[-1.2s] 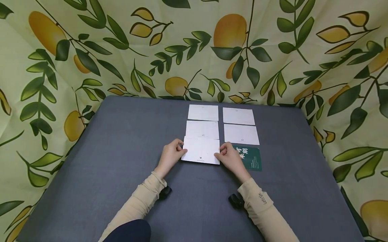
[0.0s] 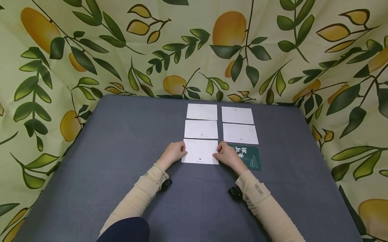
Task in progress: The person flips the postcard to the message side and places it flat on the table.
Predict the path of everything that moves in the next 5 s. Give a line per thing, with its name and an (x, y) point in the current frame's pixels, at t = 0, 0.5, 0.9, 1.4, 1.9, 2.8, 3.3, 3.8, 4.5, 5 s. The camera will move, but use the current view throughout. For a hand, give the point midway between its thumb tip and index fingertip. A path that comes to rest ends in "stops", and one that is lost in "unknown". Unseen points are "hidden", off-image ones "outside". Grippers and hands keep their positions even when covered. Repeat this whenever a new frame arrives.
green postcard with white back: (242, 157) (242, 157) (242, 157) (242, 157) (243, 156) (242, 151) (247, 145) (247, 144) (246, 146) (244, 154)
left hand: (186, 153) (187, 154) (206, 154) (228, 146) (224, 142) (219, 138) (223, 138) (225, 138) (233, 153) (234, 157)
right hand: (218, 154) (219, 150) (235, 150) (259, 150) (262, 153) (267, 148) (272, 143) (277, 144) (270, 149) (265, 157)

